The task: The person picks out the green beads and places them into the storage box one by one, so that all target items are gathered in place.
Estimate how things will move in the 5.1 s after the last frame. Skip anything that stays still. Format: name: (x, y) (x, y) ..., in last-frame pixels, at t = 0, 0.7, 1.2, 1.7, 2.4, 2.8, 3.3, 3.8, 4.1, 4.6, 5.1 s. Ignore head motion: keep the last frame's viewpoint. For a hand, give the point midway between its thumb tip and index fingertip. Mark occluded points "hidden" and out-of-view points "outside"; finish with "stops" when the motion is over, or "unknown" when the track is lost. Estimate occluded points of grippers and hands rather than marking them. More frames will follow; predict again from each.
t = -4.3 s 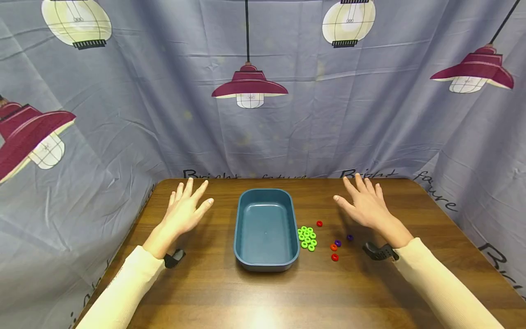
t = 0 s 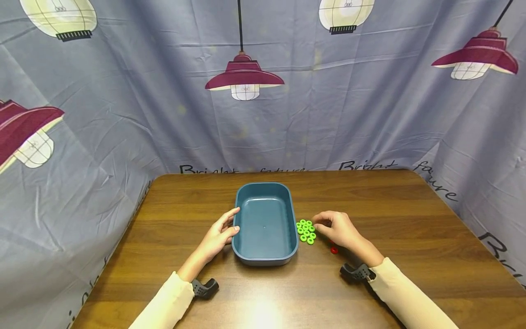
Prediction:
green ring bead: (311, 228) (311, 228) (312, 229) (312, 229) (312, 214) (294, 209) (262, 218) (244, 229) (243, 234) (248, 243) (248, 245)
right hand: (319, 225) (318, 232) (318, 233) (317, 233) (317, 217) (298, 212) (266, 221) (248, 231) (247, 237) (254, 247) (253, 248)

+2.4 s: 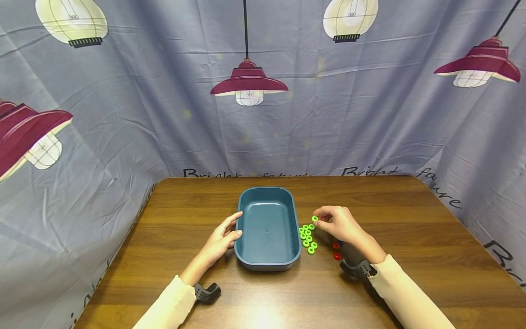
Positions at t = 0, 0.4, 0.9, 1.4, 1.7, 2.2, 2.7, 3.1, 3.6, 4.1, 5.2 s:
green ring bead: (315, 218) (297, 214) (264, 222) (247, 233) (246, 238) (251, 247) stops
right hand: (319, 222) (301, 217) (268, 225) (251, 235) (250, 241) (257, 252) (256, 252) (255, 246) (281, 220) (312, 216) (317, 227)

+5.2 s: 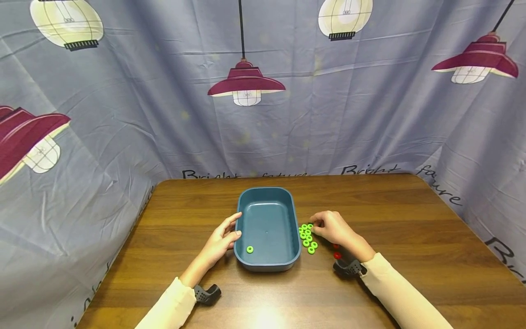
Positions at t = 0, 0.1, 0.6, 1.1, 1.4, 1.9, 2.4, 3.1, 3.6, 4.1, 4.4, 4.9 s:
green ring bead: (310, 226) (310, 226) (310, 225) (300, 214) (279, 215) (260, 229) (257, 232) (258, 241) stops
right hand: (317, 226) (317, 227) (317, 226) (305, 216) (283, 218) (264, 230) (261, 235) (264, 244) (264, 245) (260, 240) (271, 221) (312, 215)

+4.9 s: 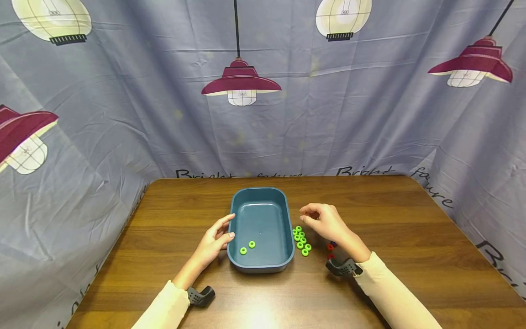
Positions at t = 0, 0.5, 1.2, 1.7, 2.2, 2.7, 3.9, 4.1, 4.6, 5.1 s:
green ring bead: (298, 228) (298, 228) (300, 229) (301, 229) (302, 229) (303, 220) (266, 219) (260, 224) (255, 234) (252, 240)
right hand: (306, 216) (307, 225) (307, 230) (306, 230) (307, 230) (309, 221) (270, 221) (265, 226) (259, 236) (256, 243)

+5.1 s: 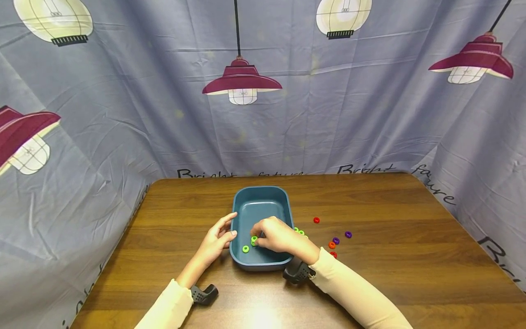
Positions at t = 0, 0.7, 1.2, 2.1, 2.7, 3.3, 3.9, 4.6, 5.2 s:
green ring bead: (302, 233) (302, 233) (302, 233) (302, 233) (302, 233) (301, 234) (302, 231) (302, 226) (295, 213)
right hand: (258, 242) (262, 247) (261, 249) (288, 215) (306, 225) (306, 233) (307, 232) (308, 228) (299, 215)

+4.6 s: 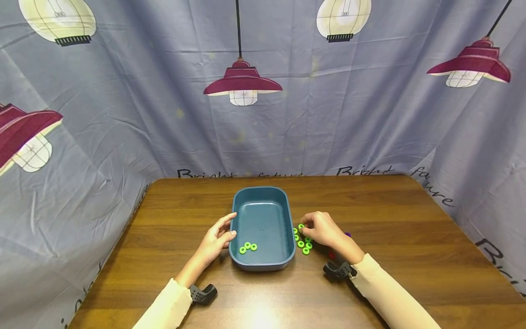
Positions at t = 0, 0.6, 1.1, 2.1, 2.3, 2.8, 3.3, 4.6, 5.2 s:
green ring bead: (301, 227) (294, 214) (271, 218) (253, 234) (254, 235) (257, 240) (254, 247) stops
right hand: (307, 229) (298, 215) (275, 220) (257, 236) (259, 238) (263, 244) (261, 250) (258, 242) (291, 215)

